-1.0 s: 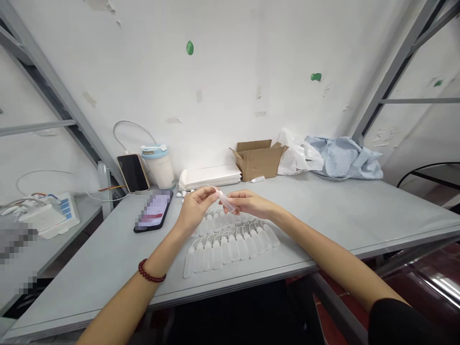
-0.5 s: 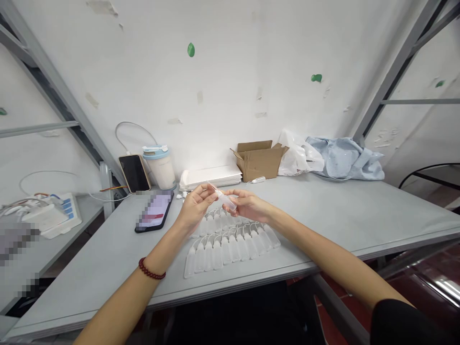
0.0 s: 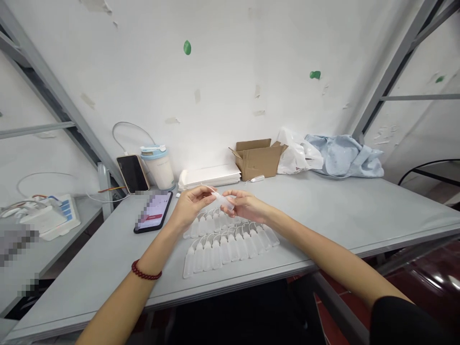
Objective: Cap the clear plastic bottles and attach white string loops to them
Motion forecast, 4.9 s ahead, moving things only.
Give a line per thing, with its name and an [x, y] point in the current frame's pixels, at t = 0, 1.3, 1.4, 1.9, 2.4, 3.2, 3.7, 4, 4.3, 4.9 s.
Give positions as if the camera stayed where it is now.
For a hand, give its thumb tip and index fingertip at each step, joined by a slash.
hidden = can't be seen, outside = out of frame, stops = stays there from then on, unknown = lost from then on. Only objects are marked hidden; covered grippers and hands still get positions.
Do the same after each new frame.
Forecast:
left hand: [218, 197]/[215, 196] [221, 200]/[220, 202] [220, 202]/[221, 201] [223, 202]/[222, 207] [220, 199]/[220, 200] [222, 200]/[217, 206] [223, 202]/[220, 203] [223, 200]/[222, 204] [222, 201]/[219, 213] [223, 205]/[223, 206]
right hand: [227, 198]/[224, 197] [227, 201]/[225, 201] [227, 202]/[225, 202] [226, 204]/[227, 203] [225, 200]/[229, 209] [224, 195]/[231, 207] [226, 195]/[227, 203] [227, 194]/[226, 199] [226, 196]/[224, 199] [227, 193]/[235, 206]

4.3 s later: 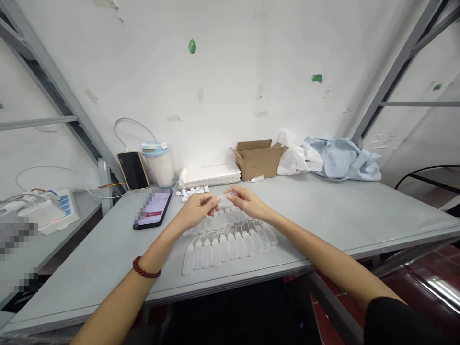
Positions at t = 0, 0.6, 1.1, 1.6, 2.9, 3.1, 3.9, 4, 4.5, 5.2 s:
clear plastic dropper bottle: [223, 198] [226, 202] [226, 200] [227, 192] [256, 185] stops
clear plastic dropper bottle: hidden hidden hidden hidden [259, 207] [260, 208] [224, 201] stops
small white bottle cap: hidden hidden hidden hidden [206, 189] [207, 189] [217, 192] [218, 193] [218, 197] [219, 197]
left hand: [223, 199]/[219, 211] [224, 204]/[223, 205] [225, 202]/[221, 212] [218, 198]/[217, 199] [207, 194]/[210, 193] [211, 193]/[211, 195] [215, 190]/[216, 191] [216, 191]/[217, 193] [217, 194]/[218, 197] [221, 200]/[222, 199]
right hand: [227, 195]/[224, 198] [228, 192]/[235, 205] [228, 191]/[235, 200] [234, 182]/[238, 190] [259, 199]/[267, 202] [256, 210]/[267, 211] [225, 205]/[222, 207] [225, 206]/[221, 208] [226, 202]/[223, 208] [228, 197]/[225, 195]

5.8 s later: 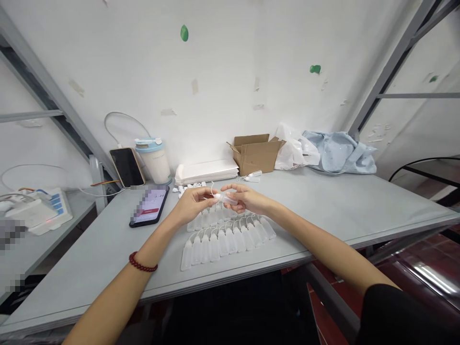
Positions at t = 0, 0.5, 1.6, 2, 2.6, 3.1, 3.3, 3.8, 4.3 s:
left hand: [221, 200]/[221, 196] [223, 199]/[222, 206] [219, 190]/[217, 198] [221, 195]/[217, 196] [218, 189]/[217, 202] [220, 195]/[217, 193] [218, 189]/[217, 192] [214, 186]/[215, 196] [217, 192]/[216, 199]
right hand: [225, 193]/[223, 192] [224, 194]/[222, 195] [224, 186]/[230, 198] [225, 185]/[230, 197] [225, 183]/[232, 194] [225, 186]/[230, 193] [226, 185]/[226, 188] [226, 192]/[229, 189] [225, 194]/[222, 189]

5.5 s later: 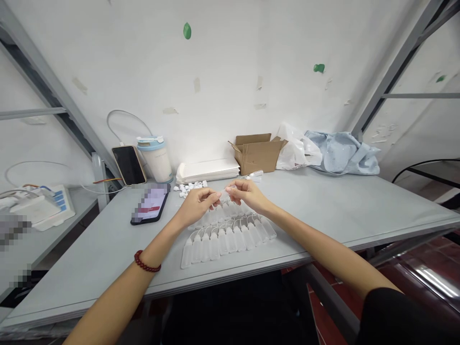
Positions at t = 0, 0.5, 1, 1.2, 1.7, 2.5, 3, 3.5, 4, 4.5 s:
clear plastic dropper bottle: [224, 195] [224, 193] [226, 189] [236, 173] [251, 178] stops
clear plastic dropper bottle: hidden hidden hidden [175, 221] [175, 221] [179, 211] [217, 192] [224, 186] [234, 179] [230, 182]
left hand: [223, 194]/[221, 204] [223, 194]/[219, 209] [219, 194]/[217, 201] [194, 194]/[192, 198] [183, 212]/[173, 213] [189, 203]/[185, 202] [217, 190]/[213, 187] [205, 187]/[206, 184] [195, 195]/[202, 192] [198, 190]/[199, 188]
right hand: [226, 189]/[227, 193] [227, 187]/[240, 197] [231, 180]/[245, 188] [242, 169]/[249, 178] [255, 182]/[255, 182] [243, 179]/[243, 181] [213, 202]/[211, 188] [223, 192]/[221, 181] [231, 180]/[233, 175] [229, 183]/[230, 178]

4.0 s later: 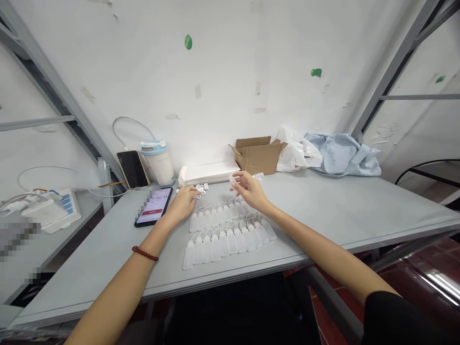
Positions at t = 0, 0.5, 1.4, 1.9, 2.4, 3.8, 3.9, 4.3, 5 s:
clear plastic dropper bottle: [234, 182] [230, 185] [222, 198] [222, 198] [222, 198] [224, 199] [224, 200] [225, 203] [219, 196]
small white bottle cap: hidden [197, 191] [212, 192] [213, 192] [216, 195] [218, 198] [218, 199] [219, 202] [212, 195]
left hand: [196, 198]/[203, 195] [199, 193]/[200, 190] [215, 195]/[214, 192] [215, 196]/[214, 192] [217, 199]/[217, 194] [222, 201]/[223, 200] [220, 200]/[222, 199] [224, 205]/[223, 203] [217, 199]/[215, 197]
right hand: [232, 183]/[233, 178] [229, 186]/[230, 181] [224, 200]/[218, 194] [223, 201]/[218, 195] [222, 200]/[219, 195] [223, 196]/[228, 188] [223, 195]/[227, 188] [223, 198]/[226, 191] [223, 194]/[223, 196]

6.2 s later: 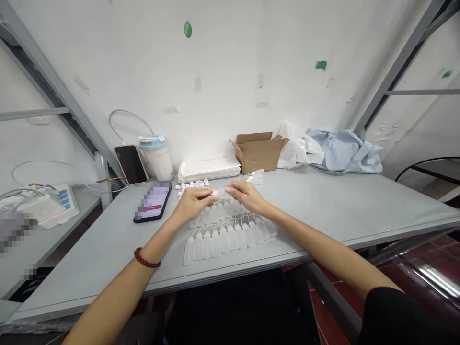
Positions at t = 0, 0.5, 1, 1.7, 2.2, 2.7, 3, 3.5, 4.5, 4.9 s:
clear plastic dropper bottle: [221, 194] [221, 193] [222, 192] [224, 193] [223, 194] [224, 194] [225, 196] [226, 194] [250, 166] [256, 172]
small white bottle cap: [216, 194] [216, 193] [217, 192] [218, 193] [218, 196] [219, 195] [219, 196] [220, 194] [243, 165] [250, 172]
left hand: [220, 197]/[213, 206] [219, 190]/[215, 203] [220, 195]/[219, 195] [220, 196]/[219, 203] [222, 196]/[220, 202] [223, 197]/[220, 204] [221, 198]/[219, 200] [221, 197]/[221, 197] [176, 194]/[176, 196] [181, 201]/[185, 198]
right hand: [226, 188]/[227, 195] [225, 188]/[225, 194] [227, 186]/[233, 196] [227, 185]/[234, 195] [225, 186]/[231, 195] [223, 185]/[235, 195] [223, 186]/[235, 195] [225, 185]/[233, 196] [251, 166]/[251, 164] [257, 173]/[256, 168]

